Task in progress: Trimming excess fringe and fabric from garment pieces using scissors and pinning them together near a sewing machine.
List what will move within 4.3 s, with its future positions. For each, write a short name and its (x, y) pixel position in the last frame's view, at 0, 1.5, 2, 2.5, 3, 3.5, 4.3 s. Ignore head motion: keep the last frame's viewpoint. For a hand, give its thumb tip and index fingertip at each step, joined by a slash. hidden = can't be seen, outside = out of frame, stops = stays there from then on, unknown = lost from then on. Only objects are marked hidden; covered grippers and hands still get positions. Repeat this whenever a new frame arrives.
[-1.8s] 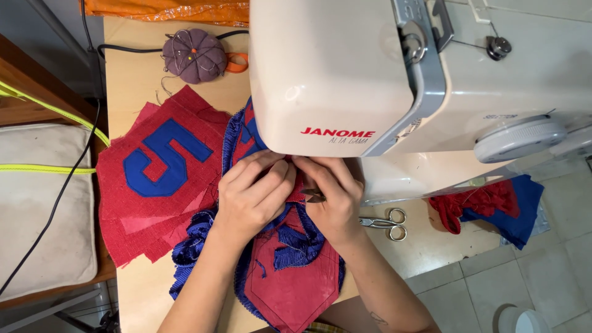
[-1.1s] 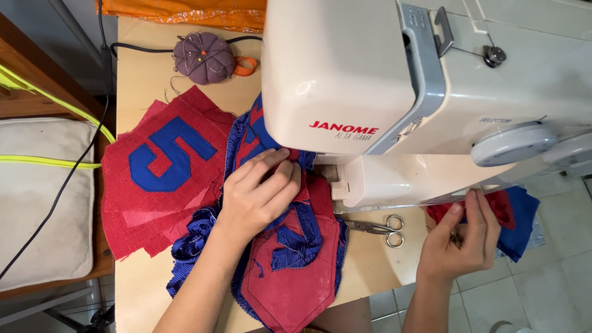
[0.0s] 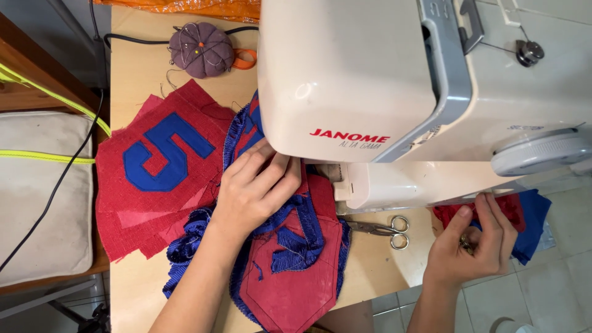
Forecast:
red fabric panel with blue fringe trim: (265, 155) (265, 157) (267, 163) (267, 163) (270, 164) (270, 159) (280, 162)
small thread snips: (467, 244) (421, 247) (320, 202) (319, 202) (316, 199) (409, 229) (460, 243)
left hand: (291, 150)/(296, 159) (292, 153)/(293, 166) (295, 159)/(298, 167) (294, 160)/(301, 160) (289, 168)/(299, 155) (299, 172)/(313, 160) (297, 171)/(306, 161)
right hand: (471, 206)/(484, 198) (411, 208)/(408, 211) (318, 156)/(312, 157) (317, 152)/(310, 154) (318, 153)/(309, 153) (400, 186)/(403, 181) (457, 203)/(481, 198)

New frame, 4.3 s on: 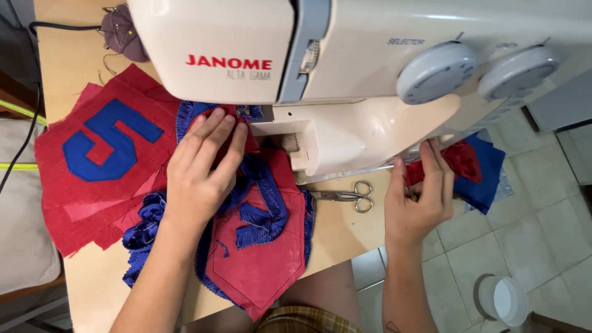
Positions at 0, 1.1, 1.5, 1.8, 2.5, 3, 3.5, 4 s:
red fabric panel with blue fringe trim: (217, 130) (220, 129) (217, 129) (213, 125) (213, 122) (214, 124) (214, 140) (216, 148)
small thread snips: (410, 192) (397, 195) (396, 205) (345, 136) (296, 111) (302, 116) (286, 118) (281, 144)
left hand: (237, 137)/(245, 126) (233, 131)/(238, 131) (227, 131)/(231, 139) (225, 132)/(228, 136) (229, 129)/(236, 132) (221, 134)/(229, 134) (234, 174)/(245, 171) (248, 187)/(250, 198)
right hand: (404, 155)/(424, 146) (389, 163)/(412, 162) (388, 169)/(396, 165) (312, 122)/(291, 125) (305, 73)/(296, 74) (305, 73)/(288, 73) (257, 116)/(255, 110) (245, 148)/(250, 143)

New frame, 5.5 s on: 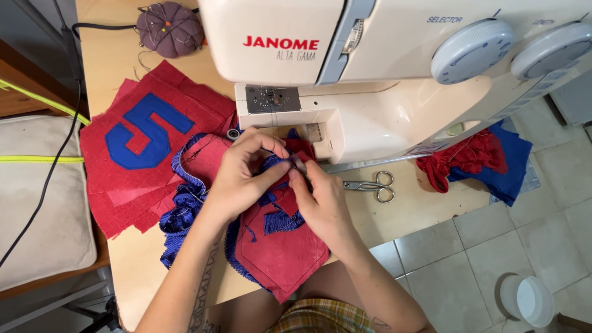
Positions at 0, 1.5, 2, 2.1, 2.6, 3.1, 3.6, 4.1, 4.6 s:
small thread snips: (301, 169) (320, 187) (317, 180) (316, 189) (306, 205) (333, 194) (300, 174) (293, 172) (305, 176)
left hand: (287, 165)/(284, 155) (254, 133)/(265, 143) (261, 141)/(266, 147) (262, 141)/(267, 146) (290, 185)/(295, 169) (273, 181)/(300, 154) (279, 180)/(306, 154) (280, 178)/(305, 154) (275, 186)/(300, 153)
right hand: (292, 170)/(295, 181) (297, 183)/(309, 147) (286, 171)/(294, 153) (289, 172)/(292, 171) (304, 175)/(292, 182) (316, 186)/(307, 172) (308, 169)/(302, 176) (304, 167)/(292, 171) (299, 175)/(303, 178)

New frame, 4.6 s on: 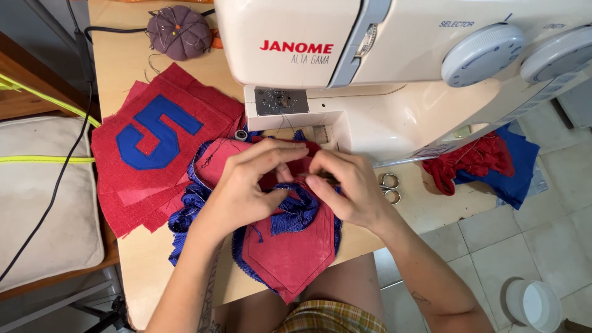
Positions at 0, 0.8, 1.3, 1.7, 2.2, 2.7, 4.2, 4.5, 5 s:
red fabric panel with blue fringe trim: (259, 166) (275, 190) (278, 197) (277, 194) (276, 196) (274, 199) (269, 196) (264, 192) (269, 190)
small thread snips: (313, 177) (351, 166) (352, 175) (350, 174) (359, 172) (346, 222) (326, 208) (331, 193) (323, 191)
left hand: (283, 187)/(308, 154) (300, 182)/(299, 158) (283, 161)/(282, 160) (298, 184)/(308, 160) (295, 180)/(304, 154) (299, 185)/(300, 152) (293, 184)/(279, 172) (300, 184)/(312, 181) (285, 170)/(303, 155)
right hand: (307, 176)/(310, 179) (312, 175)/(311, 167) (318, 178)/(323, 189) (314, 178)/(325, 191) (317, 170)/(321, 166) (317, 185)/(312, 185) (308, 181)/(307, 180) (315, 180)/(319, 180) (336, 190)/(308, 187)

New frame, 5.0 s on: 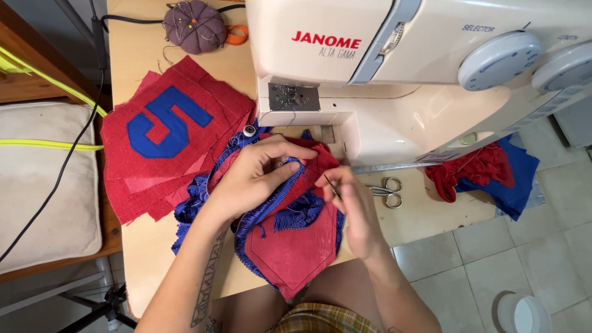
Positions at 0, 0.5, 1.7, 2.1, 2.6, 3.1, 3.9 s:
red fabric panel with blue fringe trim: (282, 183) (279, 181) (279, 181) (282, 182) (286, 176) (300, 160) (328, 207)
small thread snips: (333, 188) (321, 173) (321, 174) (340, 172) (367, 166) (369, 207) (399, 182)
left hand: (299, 164)/(318, 150) (303, 168)/(318, 146) (305, 173)/(321, 150) (300, 169)/(318, 143) (308, 188)/(314, 168) (304, 176)/(302, 186) (323, 185)/(313, 162)
right hand: (348, 186)/(318, 184) (318, 175)/(321, 170) (319, 173)/(319, 173) (345, 170)/(340, 162) (345, 155)/(347, 165) (340, 179)/(341, 187) (359, 183)/(347, 176)

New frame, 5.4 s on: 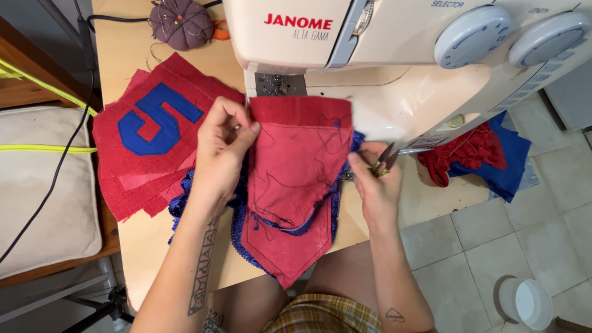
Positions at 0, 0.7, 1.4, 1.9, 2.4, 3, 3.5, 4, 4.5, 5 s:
red fabric panel with blue fringe trim: (298, 165) (287, 158) (275, 169) (288, 177) (296, 178) (300, 181) (298, 187) (293, 190) (286, 188) (284, 191)
small thread snips: (383, 162) (325, 215) (333, 223) (350, 224) (371, 181) (377, 178) (356, 174) (320, 212) (317, 196) (315, 200)
left hand: (254, 123)/(247, 122) (259, 137)/(257, 104) (244, 136)/(251, 105) (265, 137)/(263, 110) (301, 196)/(311, 177) (297, 186)/(322, 184) (320, 223)/(322, 217) (310, 171)/(311, 170) stops
right hand: (350, 154)/(359, 150) (308, 207)/(307, 205) (324, 216)/(313, 208) (328, 219)/(324, 212) (339, 182)/(333, 179) (352, 173)/(347, 181) (330, 172)/(327, 183) (328, 215)/(314, 207) (313, 198)/(317, 195) (309, 200)/(310, 198)

